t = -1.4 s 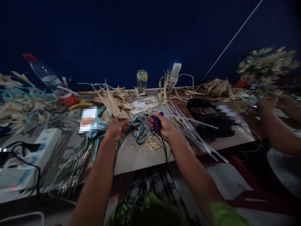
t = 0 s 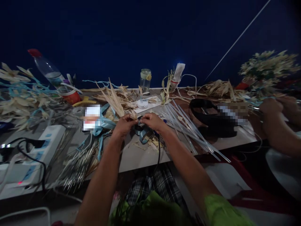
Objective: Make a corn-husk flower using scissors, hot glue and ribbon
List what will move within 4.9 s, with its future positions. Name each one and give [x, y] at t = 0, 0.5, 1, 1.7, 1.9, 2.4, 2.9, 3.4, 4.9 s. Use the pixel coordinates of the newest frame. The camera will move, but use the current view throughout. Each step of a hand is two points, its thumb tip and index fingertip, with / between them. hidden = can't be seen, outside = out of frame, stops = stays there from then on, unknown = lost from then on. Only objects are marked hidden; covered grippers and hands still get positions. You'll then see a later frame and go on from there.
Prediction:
corn-husk flower: [133, 116] [134, 117] [135, 115] [137, 114] [136, 116] [132, 118] [133, 116] [138, 115] [139, 113]
light blue ribbon: [143, 133] [142, 126] [142, 125] [143, 134] [143, 132] [143, 132] [144, 134] stops

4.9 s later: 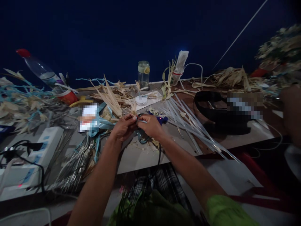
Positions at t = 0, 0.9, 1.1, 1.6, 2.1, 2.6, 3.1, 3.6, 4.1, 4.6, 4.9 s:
light blue ribbon: [142, 136] [140, 134] [141, 134] [142, 134] [142, 134] [143, 130] [142, 129] [143, 129] [141, 125] [144, 129] [143, 129]
right hand: [139, 123]/[137, 125] [136, 121]/[137, 123] [137, 124]/[136, 124] [137, 121]/[138, 122] [139, 120]/[138, 121] [143, 115]/[143, 116] [143, 115]/[143, 112] [142, 114]/[145, 110] [145, 116]/[146, 111] [148, 121]/[150, 116] [147, 124]/[148, 120]

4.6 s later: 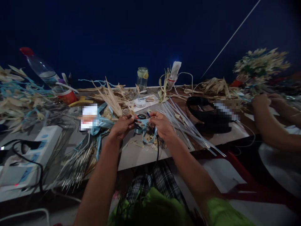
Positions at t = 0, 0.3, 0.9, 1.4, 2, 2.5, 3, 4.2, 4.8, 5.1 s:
blue hot glue gun: [162, 119] [162, 119] [162, 119] [162, 119] [162, 119] [162, 119] [162, 119] [157, 124] [161, 119] [167, 117]
corn-husk flower: [132, 112] [135, 112] [138, 113] [139, 111] [136, 113] [135, 113] [133, 115] stops
light blue ribbon: [145, 127] [144, 127] [144, 130] [145, 134] [147, 138] [146, 136] [144, 136] [148, 133] stops
left hand: [138, 117]/[136, 118] [139, 119]/[139, 120] [142, 120]/[141, 122] [140, 118]/[141, 116] [140, 120]/[139, 118] [143, 119]/[140, 118] [140, 120]/[136, 124] [142, 124]/[139, 124] stops
right hand: [149, 120]/[151, 115] [148, 122]/[149, 119] [142, 124]/[143, 125] [143, 122]/[143, 123] [142, 124]/[145, 124] [143, 123]/[142, 125] [142, 124]/[142, 126] [160, 124]/[163, 133] [159, 119]/[158, 123] [167, 113]/[161, 115]

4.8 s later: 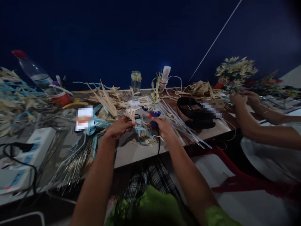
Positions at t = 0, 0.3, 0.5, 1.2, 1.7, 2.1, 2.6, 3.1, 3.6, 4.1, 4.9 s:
blue hot glue gun: [154, 117] [159, 115] [160, 115] [155, 122] [155, 124] [155, 123] [155, 124] [158, 119] [151, 118] [149, 119] [152, 112]
corn-husk flower: [130, 116] [130, 115] [127, 114] [126, 112] [126, 112] [126, 112] [126, 111] [125, 111] [125, 111] [127, 111] [130, 113]
left hand: [137, 123]/[134, 123] [137, 122]/[135, 124] [135, 121]/[133, 123] [132, 117]/[130, 119] [133, 118]/[130, 119] [132, 117]/[130, 119] [132, 117]/[130, 118] [131, 116]/[129, 118] [132, 116]/[129, 118] [135, 118]/[132, 119] [135, 120]/[132, 119]
right hand: [152, 118]/[152, 121] [159, 112]/[153, 113] [158, 116]/[152, 117] [151, 131]/[150, 131] [149, 132]/[148, 131] [149, 131]/[148, 130] [149, 131]/[148, 131] [153, 126]/[150, 126] [148, 111]/[146, 120] [144, 114]/[141, 118] [135, 120]/[140, 125]

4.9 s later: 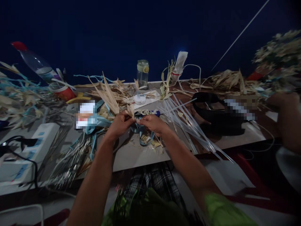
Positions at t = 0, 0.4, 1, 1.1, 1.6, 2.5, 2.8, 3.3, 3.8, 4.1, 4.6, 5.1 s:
corn-husk flower: [131, 112] [130, 112] [133, 108] [134, 109] [131, 110] [128, 111] [129, 111] [131, 111] [131, 110] [139, 112] [147, 108] [144, 110]
light blue ribbon: [142, 132] [141, 134] [139, 131] [139, 131] [139, 135] [140, 132] [140, 130] [141, 128] [142, 126] [142, 130] [142, 126] [144, 124]
left hand: [136, 120]/[133, 119] [135, 119]/[133, 117] [135, 117]/[135, 116] [136, 118]/[135, 117] [137, 117]/[130, 114] [136, 117]/[134, 120] [137, 118]/[133, 123] [137, 118]/[135, 119] [137, 118]/[132, 120] [141, 122]/[136, 121] [137, 117]/[137, 119] [143, 122]/[141, 125]
right hand: [136, 121]/[142, 126] [135, 124]/[137, 127] [137, 122]/[138, 124] [137, 122]/[137, 125] [134, 124]/[134, 125] [139, 115]/[140, 124] [140, 112]/[140, 123] [142, 113]/[141, 116] [149, 107]/[150, 118] [137, 118]/[140, 119] [143, 111]/[149, 116] [142, 111]/[147, 117]

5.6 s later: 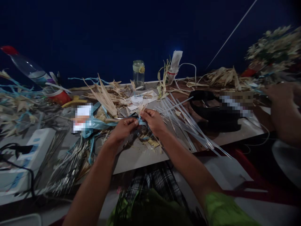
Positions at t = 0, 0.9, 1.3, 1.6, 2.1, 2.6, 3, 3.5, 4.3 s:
blue hot glue gun: [154, 114] [154, 114] [154, 114] [154, 114] [154, 114] [154, 114] [152, 118] [161, 105] [151, 96]
corn-husk flower: [141, 111] [133, 114] [129, 106] [126, 110] [116, 104] [120, 116] [123, 120] [123, 118] [125, 115]
light blue ribbon: [142, 124] [136, 120] [135, 122] [135, 123] [130, 125] [129, 136] [132, 140] [133, 134] [136, 132]
left hand: [140, 122]/[138, 127] [133, 116]/[135, 118] [133, 118]/[130, 119] [132, 118]/[128, 118] [120, 117]/[119, 115] [119, 132]/[122, 129] [120, 136]/[124, 132] [122, 132]/[125, 129] [125, 128]/[128, 126]
right hand: [139, 112]/[143, 118] [137, 120]/[138, 121] [135, 122]/[137, 124] [137, 117]/[142, 123] [141, 116]/[138, 116] [145, 107]/[144, 108] [150, 123]/[157, 114] [160, 109]/[165, 100] [152, 98]/[158, 93]

